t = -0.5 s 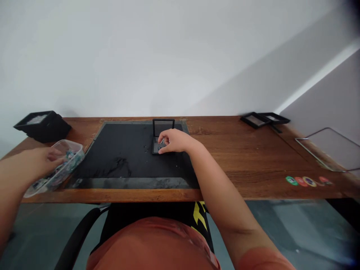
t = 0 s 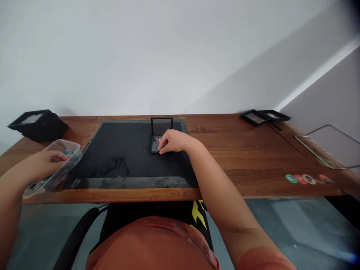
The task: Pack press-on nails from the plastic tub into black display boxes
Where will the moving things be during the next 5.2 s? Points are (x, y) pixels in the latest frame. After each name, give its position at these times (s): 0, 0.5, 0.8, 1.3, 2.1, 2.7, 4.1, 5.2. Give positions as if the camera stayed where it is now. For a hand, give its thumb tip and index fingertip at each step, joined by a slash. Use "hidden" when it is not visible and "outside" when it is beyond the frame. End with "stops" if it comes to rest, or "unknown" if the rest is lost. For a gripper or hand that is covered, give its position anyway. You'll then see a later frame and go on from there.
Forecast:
pink and silver press-on nail: hidden hidden (153, 132) (152, 143) (154, 143) (163, 144) (162, 148) (162, 148)
right hand: (162, 153)/(160, 151) (159, 150)/(158, 143) (158, 145)/(158, 139) (155, 142)/(155, 143) (156, 143)/(154, 145) (168, 142)/(166, 146) (160, 138)/(168, 142) (155, 135)/(164, 140)

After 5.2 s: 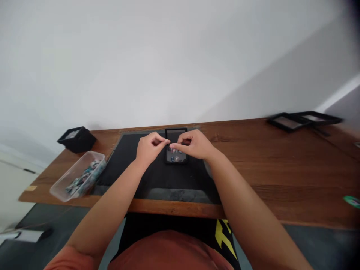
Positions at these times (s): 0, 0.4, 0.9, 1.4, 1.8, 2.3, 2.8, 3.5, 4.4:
pink decorated press-on nail: (169, 142) (174, 148) (175, 148) (174, 148) (173, 147) (180, 154) (181, 158) stops
left hand: (168, 142)/(163, 144) (174, 145)/(173, 150) (174, 147)/(174, 151) (174, 145)/(172, 149) (173, 146)/(172, 147) (168, 143)/(168, 138) (167, 142)/(167, 141) (177, 157)/(175, 155) (174, 160)/(175, 156)
right hand: (170, 147)/(179, 150) (174, 150)/(178, 150) (174, 152)/(175, 149) (175, 150)/(178, 150) (176, 147)/(174, 148) (186, 155)/(183, 156) (183, 160)/(183, 160) (181, 162)/(184, 161) (183, 159)/(181, 157)

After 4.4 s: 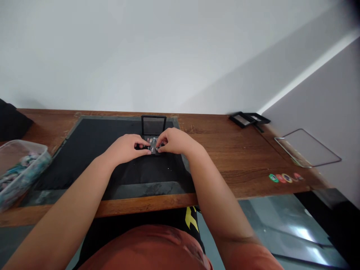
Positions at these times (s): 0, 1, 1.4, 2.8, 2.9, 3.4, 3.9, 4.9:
gray glitter press-on nail: hidden hidden hidden hidden (113, 126) (147, 142) (148, 143) (162, 143)
left hand: (150, 152)/(151, 147) (149, 151)/(149, 145) (148, 143)/(140, 151) unknown
right hand: (160, 151)/(158, 149) (156, 152)/(157, 150) (155, 145)/(161, 147) (153, 135)/(157, 134) (149, 142)/(152, 136) (145, 145)/(155, 141) (146, 147)/(151, 144) (163, 143)/(165, 150)

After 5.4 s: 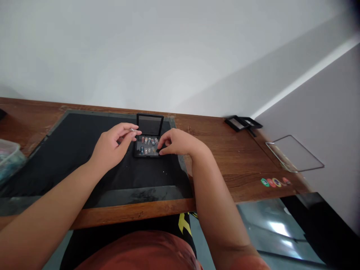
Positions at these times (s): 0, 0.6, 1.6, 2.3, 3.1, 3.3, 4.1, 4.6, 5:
pale jeweled press-on nail: (133, 130) (141, 139) (143, 141) (142, 139) stops
left hand: (135, 133)/(138, 129) (143, 141)/(143, 137) (145, 142)/(142, 132) (144, 142)/(144, 132) (143, 141)/(143, 131) (143, 139)/(143, 132) (140, 136)/(140, 129) (141, 136)/(141, 132) (136, 132)/(138, 131)
right hand: (162, 154)/(159, 151) (159, 152)/(156, 153) (147, 147)/(140, 140) (147, 145)/(141, 136) (145, 143)/(141, 138) (142, 141)/(139, 140) (142, 138)/(137, 136) (141, 141)/(141, 143) (140, 140)/(143, 139)

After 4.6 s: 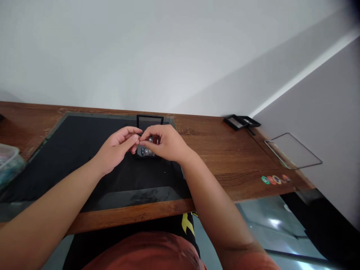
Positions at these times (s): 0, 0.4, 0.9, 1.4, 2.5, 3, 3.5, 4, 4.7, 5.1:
pale jeweled press-on nail: (139, 141) (140, 140) (146, 147) (153, 152) stops
left hand: (142, 137)/(142, 134) (137, 133)/(139, 132) (137, 137)/(137, 136) (139, 138)/(138, 137) (145, 153)/(142, 147) stops
right hand: (142, 142)/(142, 144) (141, 141)/(143, 141) (149, 146)/(144, 147) (153, 136)/(150, 138) (160, 152)/(158, 152) (161, 152)/(156, 149) (160, 151)/(157, 151) (158, 151)/(155, 149) (161, 150)/(158, 149) (153, 154)/(154, 147)

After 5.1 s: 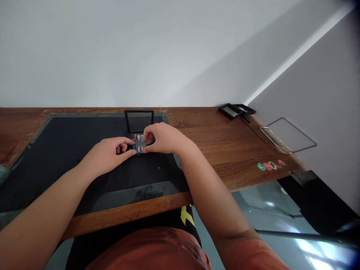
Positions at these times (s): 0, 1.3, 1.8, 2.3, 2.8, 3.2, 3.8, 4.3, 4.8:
right hand: (146, 151)/(146, 144) (152, 152)/(149, 145) (151, 152)/(150, 146) (150, 145)/(152, 144) (149, 150)/(147, 144) (148, 146)/(147, 141) (142, 151)/(138, 148) (142, 150)/(139, 147) (152, 148)/(148, 143)

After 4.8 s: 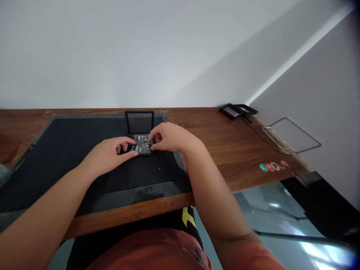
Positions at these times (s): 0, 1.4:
right hand: (152, 148)/(149, 143) (150, 139)/(150, 136)

